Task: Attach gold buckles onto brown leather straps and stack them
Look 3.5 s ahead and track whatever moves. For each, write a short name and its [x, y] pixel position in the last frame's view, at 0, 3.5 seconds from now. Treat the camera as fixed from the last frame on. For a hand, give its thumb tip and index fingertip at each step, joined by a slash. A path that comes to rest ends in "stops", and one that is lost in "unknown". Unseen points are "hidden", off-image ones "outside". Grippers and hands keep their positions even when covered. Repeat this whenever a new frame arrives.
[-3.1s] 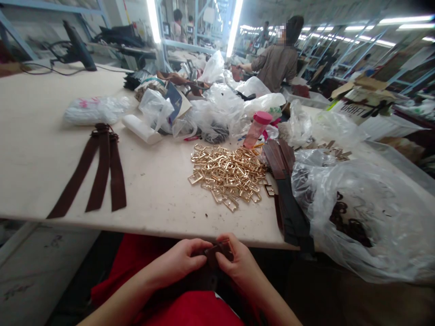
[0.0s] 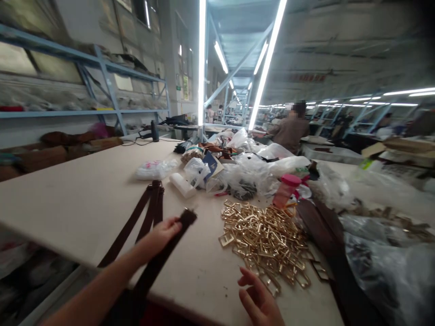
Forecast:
brown leather strap with gold buckle: [162, 256] [196, 216]
left hand: [184, 223]/[186, 223] outside
right hand: [241, 289]/[241, 271] outside

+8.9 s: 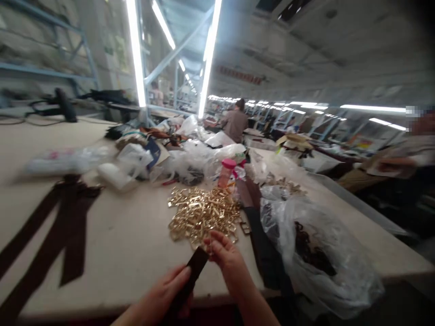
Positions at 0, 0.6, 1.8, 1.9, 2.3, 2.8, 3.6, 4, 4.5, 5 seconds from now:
brown leather strap: [188, 281] [181, 293] [177, 308] [180, 305] [180, 308] [181, 312] [181, 314] [181, 320] [180, 318] [183, 312]
gold buckle: [208, 246] [188, 278] [185, 292] [187, 291] [188, 294] [188, 302] [179, 310] [179, 318] stops
left hand: [191, 270]/[194, 278] [189, 280]/[195, 290] [189, 289]/[191, 303] [189, 293]/[191, 305] [191, 290]/[193, 303] [191, 295]/[192, 313] [187, 302]/[186, 324] [188, 307]/outside [189, 312]/outside [188, 321]/outside
right hand: [211, 243]/[210, 236] [204, 282]/[195, 267] [192, 286]/[190, 279] [194, 284]/[193, 279] [194, 284]/[190, 288] [192, 292]/[193, 286] [192, 305]/[189, 306] [191, 312]/[190, 316] [192, 310]/[190, 315] [189, 302]/[189, 294]

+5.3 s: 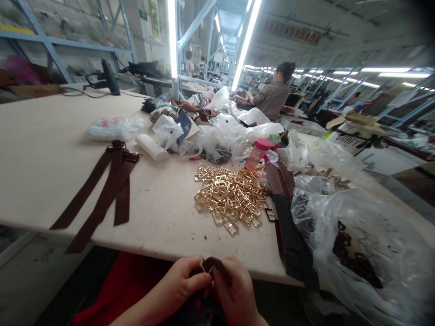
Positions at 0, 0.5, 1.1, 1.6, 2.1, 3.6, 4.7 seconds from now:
brown leather strap: [211, 269] [207, 262] [206, 251] [205, 250] [217, 257] [207, 251] [206, 251]
gold buckle: [205, 268] [204, 257] [208, 250] [205, 250] [217, 258] [208, 249] [208, 252]
small dark brown keeper loop: hidden hidden hidden hidden [339, 242] [229, 238] [222, 238]
left hand: [214, 276]/[209, 282] [213, 263]/[205, 265] [215, 251]/[214, 249] [214, 249]/[209, 250] [223, 258]/[218, 258] [215, 250]/[214, 251] [214, 252]/[213, 250]
right hand: [215, 272]/[210, 268] [215, 266]/[209, 258] [237, 232]/[238, 226] [291, 239]/[290, 232] [330, 244]/[332, 243] [232, 241]/[229, 235] [227, 240]/[223, 235]

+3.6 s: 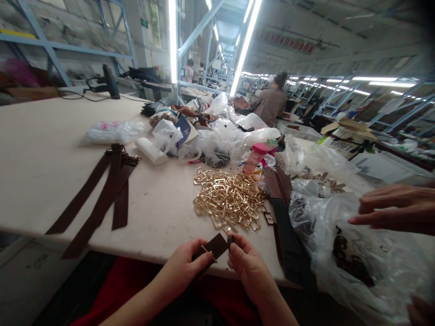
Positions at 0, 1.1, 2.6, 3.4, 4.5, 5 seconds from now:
brown leather strap: [207, 254] [206, 254] [201, 264] [201, 264] [209, 258] [200, 267]
gold buckle: [209, 253] [208, 255] [205, 260] [225, 262] [221, 253] [221, 262]
small dark brown keeper loop: [229, 241] [222, 241] [213, 266] [212, 262] [213, 257] [210, 265]
left hand: [215, 254]/[214, 254] [214, 255]/[213, 254] [204, 261]/[207, 238] [203, 275]/[210, 271] [208, 262]/[209, 260] [201, 278]/[206, 275]
right hand: [232, 244]/[229, 238] [227, 243]/[223, 238] [210, 261]/[201, 262] [260, 261]/[235, 265] [210, 265]/[218, 246] [208, 272]/[213, 256]

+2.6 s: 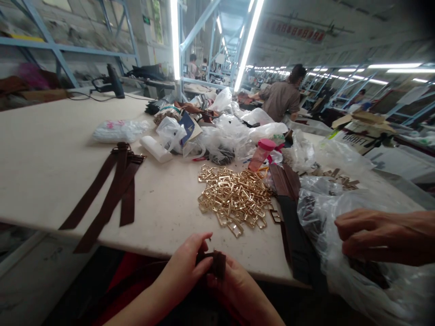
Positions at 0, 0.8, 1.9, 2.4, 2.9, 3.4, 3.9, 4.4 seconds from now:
brown leather strap: [206, 263] [206, 263] [215, 256] [205, 266] [209, 263] [224, 241] [229, 246] [219, 265]
gold buckle: [210, 258] [230, 261] [226, 251] [227, 261] [223, 254] [233, 236] [238, 237] [229, 258]
small dark brown keeper loop: [219, 264] [218, 261] [218, 256] [215, 263] [216, 260] [229, 241] [234, 245] [224, 264]
left hand: [209, 259]/[212, 236] [209, 274]/[216, 269] [213, 261]/[215, 258] [207, 276]/[211, 273] [210, 266]/[213, 265] [228, 244]/[227, 243] [231, 247]/[230, 248] [219, 271]/[227, 268]
right hand: [216, 260]/[206, 261] [267, 261]/[241, 265] [216, 263]/[223, 244] [214, 270]/[218, 254] [223, 265]/[229, 239] [242, 242]/[240, 243] [251, 238]/[256, 233] [230, 279]/[220, 244]

